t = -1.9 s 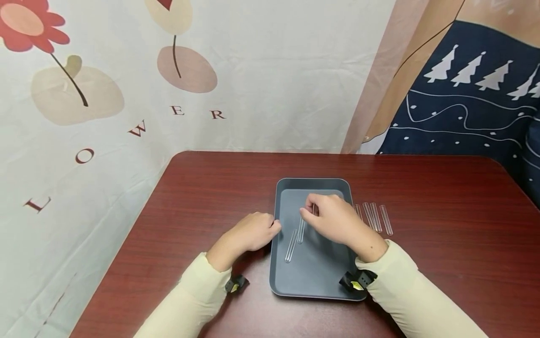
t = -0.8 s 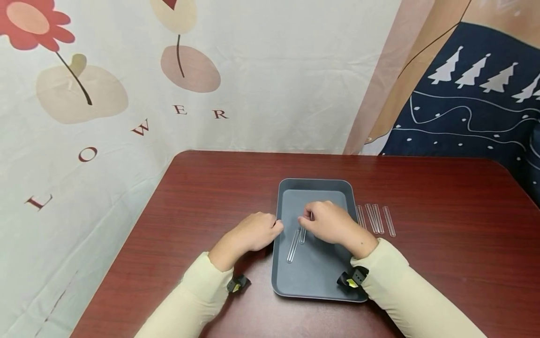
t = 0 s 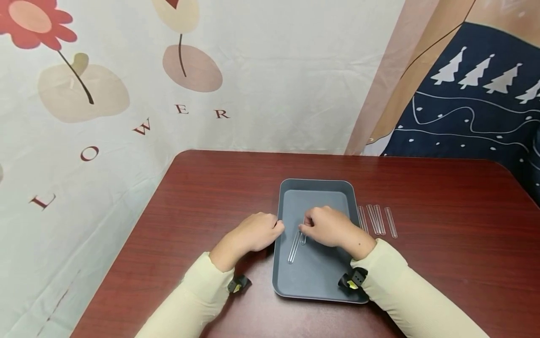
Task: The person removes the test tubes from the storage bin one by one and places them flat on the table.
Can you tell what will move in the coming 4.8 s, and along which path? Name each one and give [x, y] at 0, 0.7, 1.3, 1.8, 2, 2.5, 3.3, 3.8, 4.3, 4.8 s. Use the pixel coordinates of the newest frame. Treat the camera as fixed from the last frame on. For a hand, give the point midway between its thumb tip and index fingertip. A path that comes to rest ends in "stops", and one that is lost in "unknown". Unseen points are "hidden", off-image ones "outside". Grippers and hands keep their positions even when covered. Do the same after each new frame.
clear glass test tube: [305, 229] [304, 230] [305, 230] [304, 229] [304, 230] [304, 231] [306, 223] [310, 222] [318, 217] [332, 212]

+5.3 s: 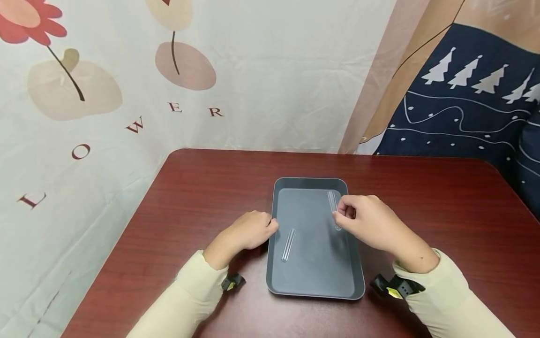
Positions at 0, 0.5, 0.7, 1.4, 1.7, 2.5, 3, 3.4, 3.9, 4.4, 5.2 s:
clear glass test tube: [335, 211] [344, 211] [349, 212] [366, 211] [374, 210] [391, 211] [394, 214] [391, 218] stops
right hand: [331, 219] [340, 219] [345, 220] [361, 218] [369, 215] [386, 218] [390, 221] [387, 224] [388, 224] [387, 224] [388, 218]

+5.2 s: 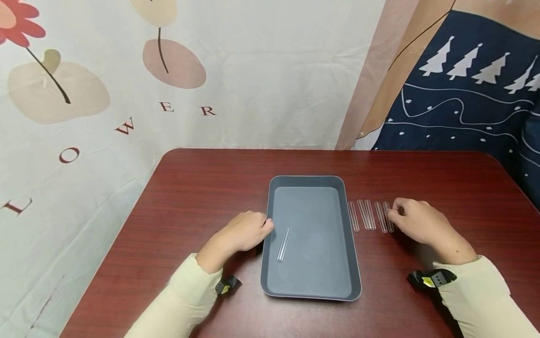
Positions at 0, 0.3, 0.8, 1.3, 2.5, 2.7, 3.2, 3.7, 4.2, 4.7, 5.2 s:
right hand: [386, 216] [383, 212] [377, 208] [368, 212] [336, 223] [329, 222] [310, 222] [294, 221] [284, 219] [278, 223] [280, 230]

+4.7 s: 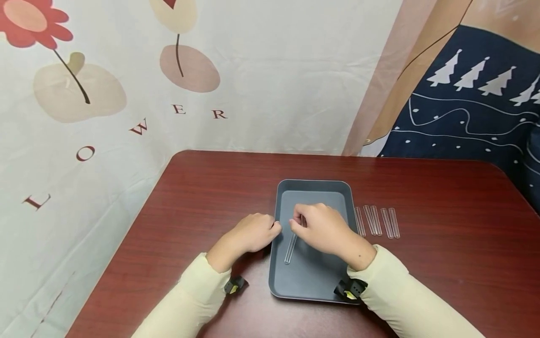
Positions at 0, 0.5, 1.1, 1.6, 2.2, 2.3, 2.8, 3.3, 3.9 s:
clear glass test tube: [290, 248] [290, 248] [290, 248] [290, 248] [293, 248] [293, 248] [296, 247] [299, 246] [299, 240]
right hand: [288, 225] [289, 232] [288, 238] [287, 242] [288, 243] [288, 243] [289, 243] [292, 242] [293, 236]

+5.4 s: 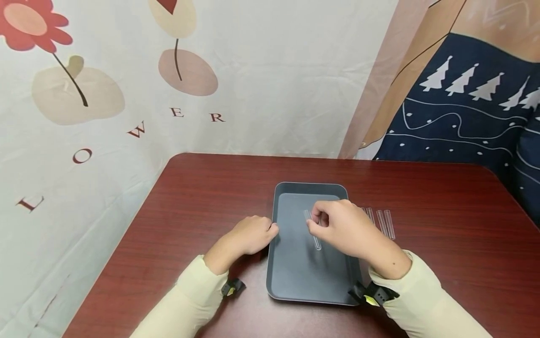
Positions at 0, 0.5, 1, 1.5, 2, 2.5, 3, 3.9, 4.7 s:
clear glass test tube: [313, 231] [324, 229] [344, 225] [362, 228] [371, 227] [376, 226] [382, 222] [391, 221] [396, 223]
right hand: [305, 225] [317, 224] [337, 221] [357, 222] [365, 222] [371, 221] [375, 216] [384, 216] [391, 220]

